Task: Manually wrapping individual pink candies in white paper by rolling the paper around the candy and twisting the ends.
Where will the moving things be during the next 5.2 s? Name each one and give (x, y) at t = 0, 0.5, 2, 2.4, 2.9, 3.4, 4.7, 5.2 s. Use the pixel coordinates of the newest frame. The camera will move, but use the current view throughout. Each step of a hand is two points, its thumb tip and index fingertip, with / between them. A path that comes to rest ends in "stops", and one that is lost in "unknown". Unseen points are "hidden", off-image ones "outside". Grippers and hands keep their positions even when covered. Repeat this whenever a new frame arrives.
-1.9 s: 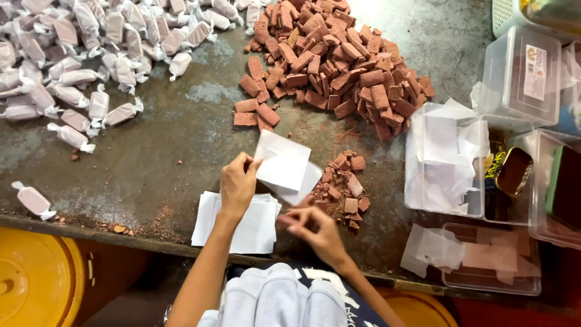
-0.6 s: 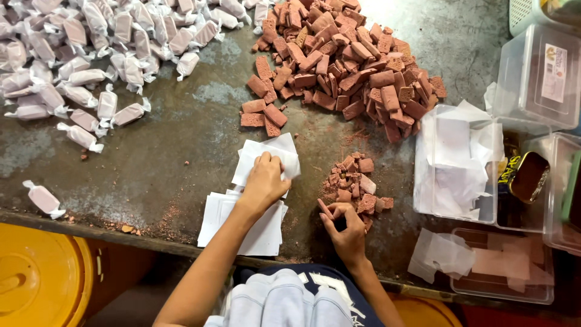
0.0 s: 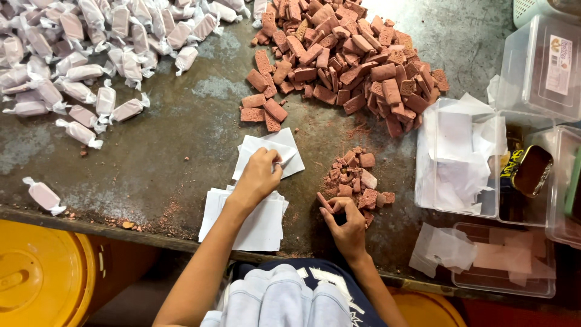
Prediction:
pink rectangular candy: (324, 202) (324, 202) (327, 186) (332, 186) (334, 195) stops
translucent white paper wrapper: (280, 154) (281, 153) (324, 178) (329, 186) (333, 193) (338, 194) stops
left hand: (277, 168)/(278, 163) (279, 161)/(277, 159) (330, 189)/(323, 167) (330, 190)/(325, 175) (329, 194)/(329, 182) (331, 196)/(334, 190) (341, 208)/(338, 197) (322, 196)/(315, 202)
right hand: (323, 208)/(336, 213) (323, 208)/(336, 212) (333, 190)/(336, 185) (336, 199)/(358, 169) (365, 195)/(373, 183) (343, 202)/(341, 189) (347, 198)/(349, 196) (359, 190)/(353, 189)

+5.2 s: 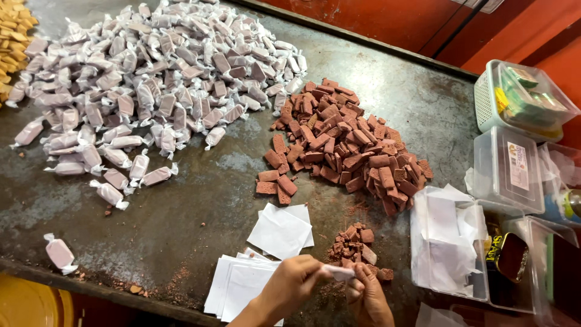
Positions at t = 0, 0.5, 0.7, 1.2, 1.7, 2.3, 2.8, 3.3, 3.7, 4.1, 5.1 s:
thin bunch of white wrapping papers: (281, 231) (281, 231) (281, 231) (281, 231) (281, 231) (281, 231) (269, 234) (282, 247) (283, 244) (286, 234) (261, 218)
pink rectangular candy: (339, 272) (290, 238) hidden hidden hidden hidden hidden hidden hidden hidden hidden
translucent white paper wrapper: (339, 272) (290, 238) hidden hidden hidden hidden hidden hidden hidden hidden hidden
heap of unwrapped pink candies: (343, 144) (343, 144) (343, 144) (338, 145) (351, 160) (356, 167) stops
pink rectangular candy: hidden hidden hidden hidden hidden hidden (323, 236) hidden hidden hidden (326, 252)
left hand: (328, 272)/(321, 277) (265, 230)/(266, 237) (221, 195)/(212, 182) (299, 182)/(272, 148) (318, 168)/(303, 144) (267, 240)/(254, 231) (245, 238)/(240, 227) (262, 247)/(263, 246) (276, 245)/(264, 245) (272, 232)/(277, 234) (285, 240)/(283, 230)
right hand: (358, 266)/(352, 265) (320, 243)/(324, 248) (347, 170)/(343, 170) (306, 75)/(312, 75) (306, 157)/(303, 152) (326, 250)/(323, 244) (331, 244)/(329, 238) (308, 245)/(296, 240) (307, 246)/(322, 256) (306, 248)/(315, 252) (323, 259)/(331, 248)

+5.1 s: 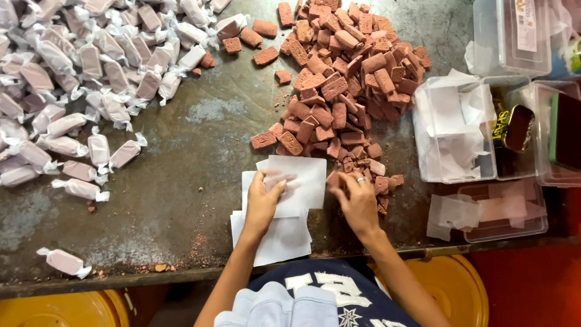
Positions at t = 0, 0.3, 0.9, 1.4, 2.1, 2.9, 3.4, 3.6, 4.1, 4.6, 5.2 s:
pink rectangular candy: (334, 180) (313, 187) (319, 195) (322, 192) (319, 195) (324, 196) (322, 191) (319, 194) (300, 195) hidden hidden
translucent white paper wrapper: (298, 182) (305, 189) (324, 195) (322, 194) (321, 193) (324, 196) (322, 191) (319, 194) (300, 195) hidden hidden
pink rectangular candy: hidden hidden hidden hidden hidden hidden hidden hidden hidden (298, 146) (293, 186)
left hand: (290, 181)/(285, 171) (308, 185)/(313, 180) (319, 192)/(315, 184) (314, 195)/(310, 174) (320, 197)/(312, 195) (324, 207)/(323, 195) (316, 206)/(315, 182) (309, 205)/(312, 196) (278, 202)/(285, 200) (248, 186)/(245, 188) (235, 188)/(213, 163)
right hand: (333, 187)/(339, 174) (320, 195)/(322, 185) (325, 202)/(328, 189) (324, 190)/(324, 183) (324, 195)/(319, 188) (328, 191)/(329, 189) (337, 181)/(336, 183) (336, 184)/(333, 185) (313, 184)/(316, 187) (304, 154)/(303, 148) (297, 190)/(298, 186)

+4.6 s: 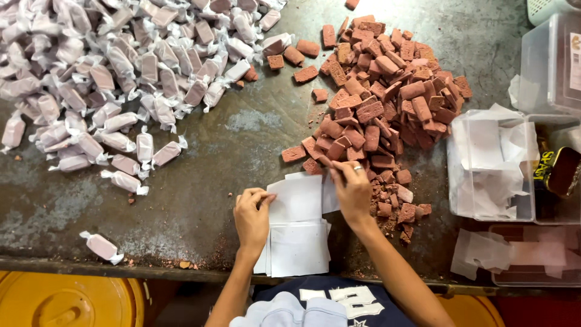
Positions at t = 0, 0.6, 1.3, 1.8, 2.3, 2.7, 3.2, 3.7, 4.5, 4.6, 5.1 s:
pink rectangular candy: (327, 163) (318, 202) (320, 201) (325, 202) (331, 205) (351, 201) (337, 203) (348, 220) (337, 223) (342, 234) hidden
translucent white paper wrapper: (295, 197) (292, 190) (278, 186) (319, 192) (332, 206) (351, 202) (341, 207) (348, 220) (337, 223) (342, 234) hidden
left hand: (275, 196)/(272, 198) (263, 197)/(245, 171) (253, 192)/(251, 193) (321, 206)/(311, 182) (325, 207)/(316, 175) (311, 202)/(306, 165) (340, 211)/(331, 214) (344, 223)/(345, 213) (328, 229)/(316, 234) (335, 244)/(316, 243) (282, 194)/(267, 194)
right hand: (332, 172)/(332, 166) (322, 206)/(324, 203) (321, 206)/(324, 204) (334, 211)/(338, 179) (341, 212)/(345, 207) (357, 207)/(359, 197) (351, 233)/(364, 202) (356, 223)/(358, 217) (356, 219)/(366, 223) (347, 218)/(360, 221) (322, 179)/(324, 168)

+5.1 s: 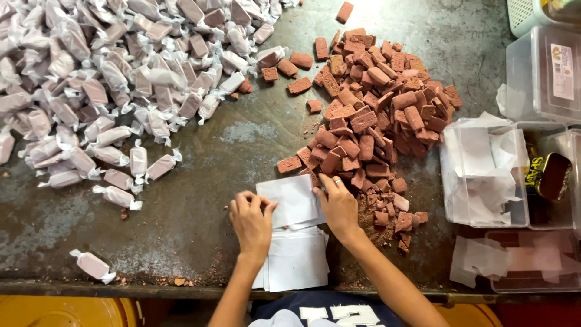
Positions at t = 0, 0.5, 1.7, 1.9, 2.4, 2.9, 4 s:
thin bunch of white wrapping papers: (290, 201) (283, 202) (285, 181) (292, 193) (296, 194) (295, 198) (312, 189)
pink rectangular candy: hidden (340, 203) hidden hidden hidden hidden (350, 210)
left hand: (277, 206)/(262, 206) (264, 202)/(255, 198) (256, 196)/(259, 199) (264, 199)/(268, 200) (281, 210)/(273, 203) (268, 204)/(269, 206) (275, 215)/(282, 205)
right hand: (317, 190)/(318, 179) (344, 209)/(353, 205) (324, 197)/(333, 183) (320, 191)/(323, 178) (315, 202)/(321, 199) (318, 199)/(325, 201) (352, 222)/(357, 207)

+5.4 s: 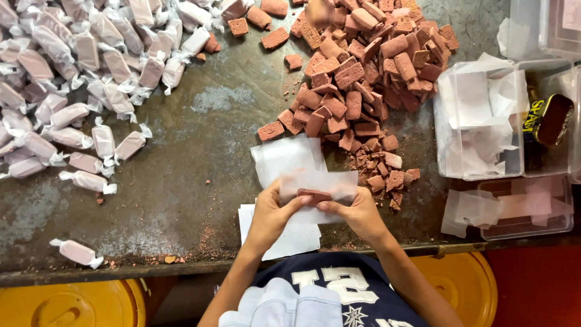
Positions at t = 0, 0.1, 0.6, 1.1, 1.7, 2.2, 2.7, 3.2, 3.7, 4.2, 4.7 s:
pink rectangular candy: (314, 196) (314, 193) (319, 189) (324, 187) (332, 187) (332, 188) (323, 208) (335, 208) (293, 197) hidden hidden
translucent white paper wrapper: (318, 194) (317, 189) (320, 189) (325, 191) (331, 191) (330, 188) (323, 208) (335, 208) (293, 197) hidden hidden
left hand: (301, 194)/(295, 171) (313, 193)/(309, 179) (321, 199)/(312, 179) (323, 196)/(311, 177) (300, 195)/(302, 169) (333, 196)/(314, 161) (325, 216)/(329, 201) (321, 209)/(313, 222) (262, 193)/(270, 201) (271, 176)/(257, 155) (273, 175)/(264, 160)
right hand: (318, 205)/(323, 204) (324, 204)/(330, 205) (323, 194)/(325, 187) (332, 192)/(335, 183) (340, 190)/(340, 180) (336, 207)/(357, 156) (340, 208)/(340, 201) (359, 202)/(357, 209) (325, 187)/(327, 186) (223, 49)/(217, 25) (213, 62)/(220, 45)

